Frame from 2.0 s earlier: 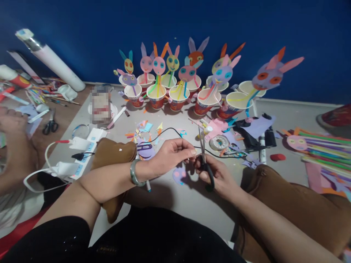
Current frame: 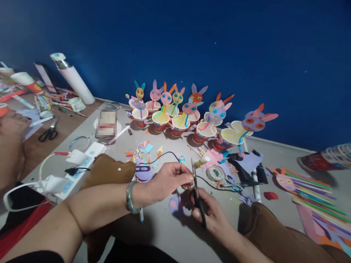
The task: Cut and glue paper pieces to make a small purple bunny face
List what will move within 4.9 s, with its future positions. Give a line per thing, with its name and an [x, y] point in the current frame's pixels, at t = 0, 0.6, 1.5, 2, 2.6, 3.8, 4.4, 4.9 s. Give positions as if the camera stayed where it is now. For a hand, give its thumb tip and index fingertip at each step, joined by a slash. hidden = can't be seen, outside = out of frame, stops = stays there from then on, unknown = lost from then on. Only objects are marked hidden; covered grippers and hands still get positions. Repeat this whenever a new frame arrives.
black-handled scissors: [197, 194] [198, 195] [197, 195] [195, 194] [195, 194] [195, 195] [195, 194] [213, 188]

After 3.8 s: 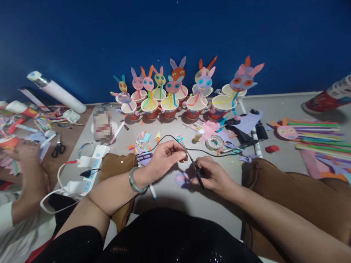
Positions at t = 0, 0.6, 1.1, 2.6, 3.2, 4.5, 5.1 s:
black-handled scissors: [195, 167] [195, 166] [208, 156] [201, 161] [202, 158] [195, 165] [193, 163]
tiny paper piece: [186, 155] [186, 155] [188, 159] [194, 167] [196, 167] [188, 155] [188, 156]
left hand: [189, 152]/[183, 154] [188, 152]/[182, 153] [191, 157]/[186, 159] [197, 169]/[192, 169] [199, 171]/[192, 169] [190, 153]/[185, 154] [190, 153]/[185, 154]
right hand: [189, 179]/[203, 176] [188, 178]/[203, 176] [197, 168]/[201, 168] [191, 173]/[199, 172] [192, 170]/[202, 170] [187, 178]/[199, 172] [185, 175]/[202, 172]

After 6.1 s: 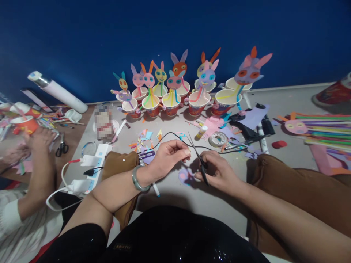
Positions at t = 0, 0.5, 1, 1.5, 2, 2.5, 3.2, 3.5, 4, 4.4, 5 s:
black-handled scissors: [199, 160] [197, 161] [197, 161] [198, 161] [206, 153] [204, 158] [203, 158] [203, 156] [203, 158] [201, 158] [197, 161]
tiny paper piece: [190, 153] [187, 152] [186, 152] [187, 153] [195, 161] [197, 166] [197, 165] [197, 165] [197, 165] [192, 158] [186, 154]
left hand: [192, 150]/[187, 151] [189, 153]/[186, 152] [188, 154]/[185, 153] [192, 155]/[184, 154] [199, 164]/[191, 163] [202, 171]/[193, 168] [198, 167]/[194, 167] [199, 168]/[195, 167] [202, 169]/[194, 166] [195, 159]/[189, 158] [188, 156]/[185, 152]
right hand: [191, 172]/[206, 170] [193, 174]/[210, 171] [194, 173]/[211, 171] [196, 171]/[213, 171] [197, 166]/[203, 166] [195, 168]/[202, 168] [195, 168]/[204, 170] [195, 168]/[204, 168] [195, 169]/[205, 170] [193, 172]/[209, 169] [194, 173]/[211, 170]

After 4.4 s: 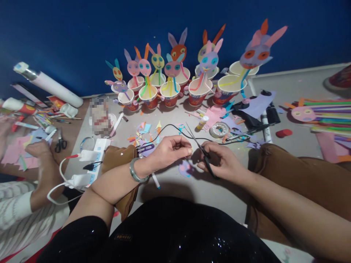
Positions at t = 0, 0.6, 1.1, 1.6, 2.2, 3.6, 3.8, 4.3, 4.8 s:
tiny paper piece: [191, 150] [186, 146] [185, 146] [186, 146] [196, 155] [197, 156] [192, 154] [188, 150] [187, 150]
left hand: [195, 151]/[189, 150] [188, 148]/[185, 144] [188, 148]/[185, 145] [189, 147]/[184, 145] [197, 159]/[192, 156] [199, 159]/[195, 156] [194, 156]/[190, 153] [190, 156]/[188, 150] [190, 155]/[187, 148]
right hand: [193, 165]/[209, 160] [194, 165]/[212, 161] [195, 165]/[212, 162] [194, 163]/[212, 163] [195, 159]/[203, 159] [194, 159]/[204, 162] [199, 158]/[211, 159] [211, 157]/[219, 155] [211, 158]/[221, 156]

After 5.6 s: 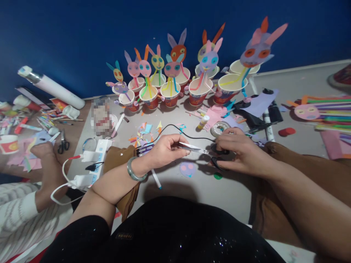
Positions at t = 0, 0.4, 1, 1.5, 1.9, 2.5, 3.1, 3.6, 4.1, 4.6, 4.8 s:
black-handled scissors: [205, 152] [205, 152] [205, 152] [205, 151] [205, 151] [206, 143] [197, 146] [198, 146] [195, 148] stops
yellow glue stick: [203, 123] [203, 123] [203, 123] [203, 123] [203, 123] [203, 123] [203, 123] [203, 123] [202, 123] [205, 146] [200, 166]
left hand: [191, 153]/[187, 148] [192, 153]/[188, 148] [192, 153]/[187, 148] [192, 153]/[187, 148] [191, 153]/[187, 148] [191, 153]/[186, 151] [181, 168]/[183, 167] [177, 171]/[177, 171] [171, 171]/[171, 174] [166, 177]/[166, 181] [165, 177]/[166, 181]
right hand: [212, 156]/[222, 156] [212, 157]/[223, 156] [212, 157]/[224, 157] [213, 157]/[224, 157] [212, 157]/[224, 156] [209, 150]/[219, 151] [203, 152]/[205, 146] [202, 151]/[205, 147] [201, 130]/[208, 122] [198, 150]/[203, 147] [196, 171]/[193, 165]

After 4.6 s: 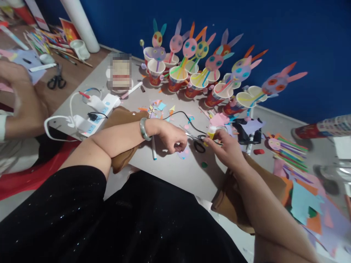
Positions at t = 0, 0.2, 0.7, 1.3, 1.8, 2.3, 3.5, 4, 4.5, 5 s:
yellow glue stick: [209, 137] [200, 150] [196, 156] [193, 156] [198, 160] [212, 145] [208, 154] [193, 156] [195, 156] [192, 156]
right hand: [204, 138]/[207, 137] [198, 152]/[195, 148] [191, 156]/[194, 154] [188, 156]/[192, 155] [193, 159]/[196, 158] [209, 148]/[206, 141] [201, 154]/[200, 153] [187, 157]/[189, 157] [189, 155]/[191, 156] [187, 157]/[188, 156]

